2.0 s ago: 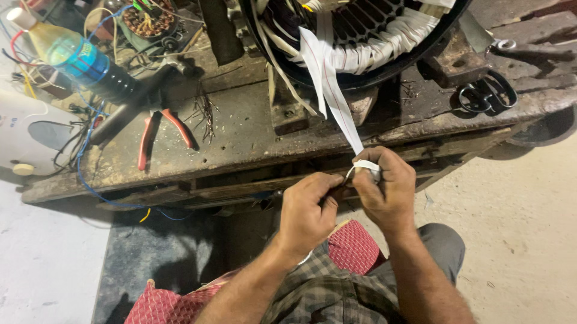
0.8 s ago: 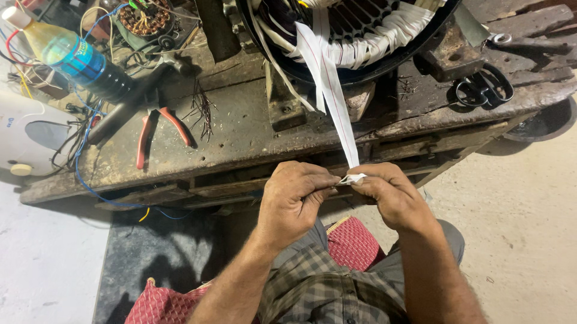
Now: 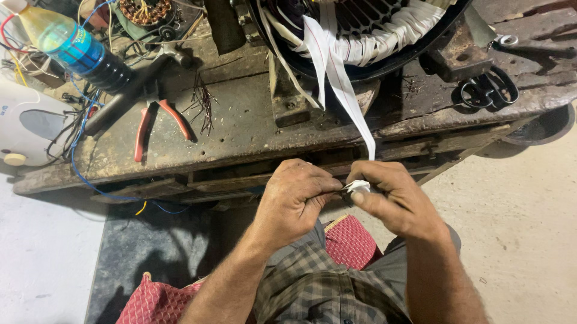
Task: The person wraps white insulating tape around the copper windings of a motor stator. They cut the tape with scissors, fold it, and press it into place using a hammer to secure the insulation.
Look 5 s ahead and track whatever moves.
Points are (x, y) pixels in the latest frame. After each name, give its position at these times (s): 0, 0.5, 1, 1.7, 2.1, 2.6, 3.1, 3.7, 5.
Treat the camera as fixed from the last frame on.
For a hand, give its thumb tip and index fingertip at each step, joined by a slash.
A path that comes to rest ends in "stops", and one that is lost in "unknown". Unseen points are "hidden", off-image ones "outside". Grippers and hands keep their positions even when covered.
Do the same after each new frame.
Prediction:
long white insulating tape: (360, 123) (356, 123) (374, 166) (375, 107) (409, 109) (375, 39) (368, 35) (359, 38) (459, 49)
thin bent wire needle: (345, 189) (344, 184) (329, 169) (321, 166) (356, 127) outside outside outside outside
cream sleeved lead wire: (288, 75) (288, 75) (288, 75) (288, 75) (288, 75) (288, 75) (281, 53) (254, 41) outside
left hand: (334, 194)/(339, 190) (325, 193)/(333, 184) (317, 179)/(318, 173) (305, 171)/(305, 162) (226, 71)/(231, 66) (273, 72)/(260, 71) (299, 66)/(282, 74) (255, 58)/(260, 59) outside
right hand: (356, 197)/(354, 197) (350, 191)/(354, 180) (527, 150)/(520, 158) (340, 177)/(340, 164) (405, 181)/(418, 171) (377, 60)/(386, 46) (373, 51)/(386, 32) (364, 52)/(373, 38) (370, 7)/(354, 0)

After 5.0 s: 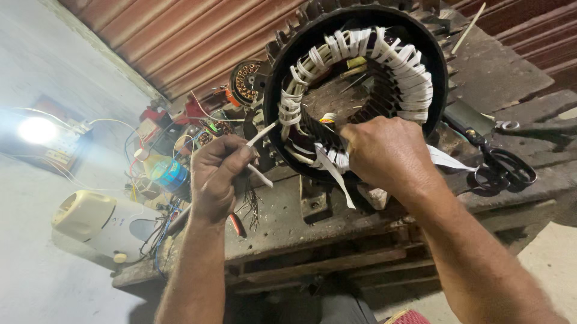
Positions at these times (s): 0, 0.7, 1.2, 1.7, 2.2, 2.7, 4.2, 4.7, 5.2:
long white insulating tape: (442, 158) (367, 164) (408, 139) (416, 143) (402, 138) (284, 150) (401, 283) (305, 285) (314, 274)
thin bent wire needle: (331, 129) hidden hidden hidden (285, 159) (229, 200) hidden hidden hidden
cream sleeved lead wire: (252, 142) (255, 141) (309, 157) (320, 163) stops
left hand: (245, 153)/(249, 149) (246, 149)/(252, 146) (327, 185)/(318, 183) (277, 160)/(279, 150) (274, 158)/(273, 153) (252, 260)/(238, 258) (315, 273)/(313, 257) (268, 288)/(266, 271) (290, 263)/(290, 244)
right hand: (360, 138)/(350, 132) (346, 115)/(333, 104) (324, 120)/(323, 112) (323, 116)/(314, 106) (328, 119)/(326, 101) (328, 146)/(328, 121) outside/(564, 316) outside (533, 306)/(529, 317)

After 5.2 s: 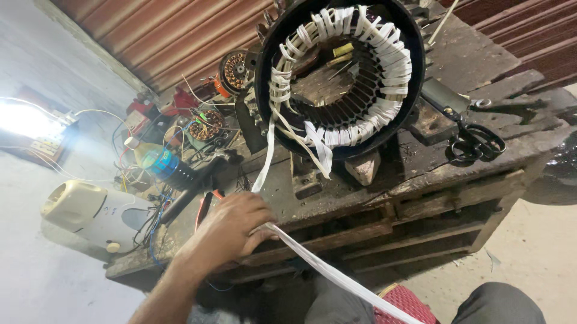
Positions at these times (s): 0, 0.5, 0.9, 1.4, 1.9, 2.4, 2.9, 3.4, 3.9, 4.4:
long white insulating tape: (298, 248) (368, 197) (366, 204) (352, 196) (356, 191) (336, 177) (333, 188) (332, 208) (318, 186) (312, 173)
thin bent wire needle: hidden (347, 250) (347, 204) (333, 203) (344, 119) (328, 106) (328, 106) (310, 111) (313, 106) (305, 104)
left hand: (274, 237)/(274, 220) (316, 227)/(315, 193) (305, 211)/(306, 204) (311, 206)/(323, 212) (285, 158)/(286, 164) (300, 159)/(295, 169) (294, 163)/(292, 173) (262, 163)/(262, 165) (250, 158)/(251, 158) (253, 151)/(255, 153)
right hand: (493, 266)/(490, 277) (412, 271)/(413, 270) (412, 216)/(408, 213) (391, 205)/(383, 186) (384, 146)/(383, 133) (354, 134)/(354, 115) (348, 128)/(347, 109) (335, 145)/(331, 127) (332, 140)/(330, 111) (328, 144)/(321, 113)

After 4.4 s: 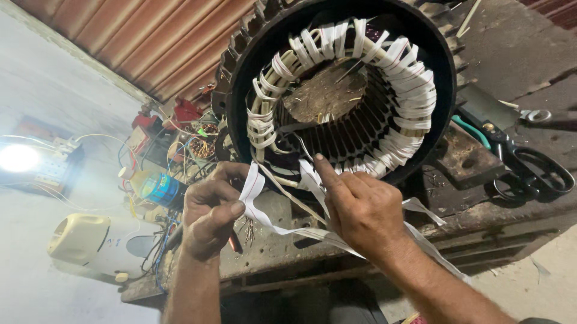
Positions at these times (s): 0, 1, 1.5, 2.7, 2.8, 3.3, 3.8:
long white insulating tape: (311, 233) (323, 248) (349, 266) (363, 237) (363, 238) (366, 256) (365, 262)
left hand: (236, 210)/(241, 209) (247, 217)/(250, 214) (302, 216)/(298, 216) (337, 225)/(332, 215) (340, 226)/(335, 214) (348, 236)/(346, 214) (265, 183)/(258, 174)
right hand: (333, 189)/(321, 155) (326, 150)/(316, 140) (323, 145)/(330, 140) (313, 139)/(305, 129) (308, 141)/(301, 133) (309, 140)/(300, 127) (316, 129)/(310, 121)

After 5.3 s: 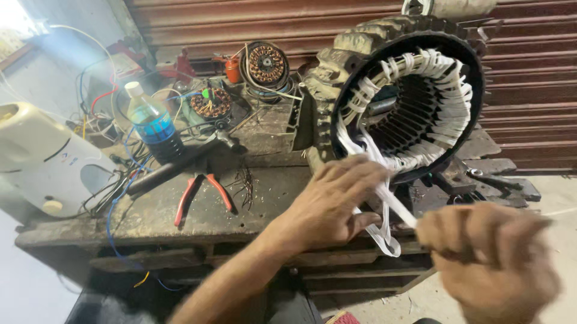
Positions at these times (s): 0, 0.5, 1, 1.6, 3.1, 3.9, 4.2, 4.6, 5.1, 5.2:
long white insulating tape: (389, 198) (416, 192) (225, 211) (313, 281) (354, 265) (390, 250) (393, 219) (386, 218) (378, 216) (382, 215)
thin bent wire needle: hidden hidden hidden (361, 122) (334, 133) (426, 180) (406, 141) (390, 141) (380, 153) (382, 152)
left hand: (366, 206)/(375, 169) (361, 178)/(350, 173) (278, 202)/(271, 187) (220, 311)/(218, 256) (342, 164)/(319, 161) (344, 192)/(330, 192) (353, 168)/(341, 159) (373, 165)/(365, 140) (384, 174)/(358, 143) (384, 175)/(357, 142)

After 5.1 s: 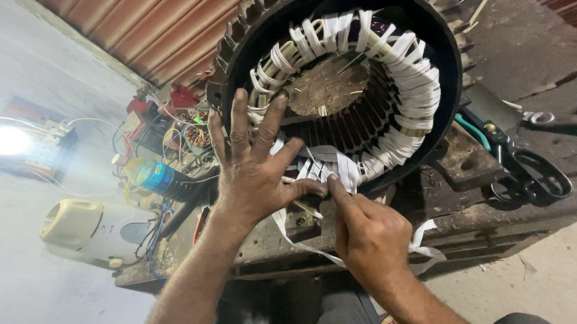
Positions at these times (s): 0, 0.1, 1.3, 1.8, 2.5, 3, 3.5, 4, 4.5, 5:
long white insulating tape: (316, 251) (316, 251) (316, 257) (315, 259) (341, 303) (363, 310) (374, 302) (352, 250) (380, 308) outside
thin bent wire needle: (312, 159) (311, 160) (314, 156) (311, 160) hidden hidden hidden hidden hidden (211, 251)
left hand: (323, 188)/(293, 147) (322, 190)/(291, 147) (322, 198)/(293, 143) (324, 194)/(287, 148) (285, 215)/(271, 217) (317, 198)/(313, 203) (315, 232)/(312, 223) (333, 282)/(334, 271) (273, 191)/(271, 185) (218, 281)/(215, 284)
right hand: (339, 206)/(334, 177) (337, 204)/(333, 177) (339, 207)/(336, 176) (336, 192)/(332, 170) (332, 128)/(331, 123) (322, 123)/(319, 112) (343, 120)/(337, 111) (327, 131)/(322, 121) (335, 137)/(336, 122) (290, 189)/(290, 162)

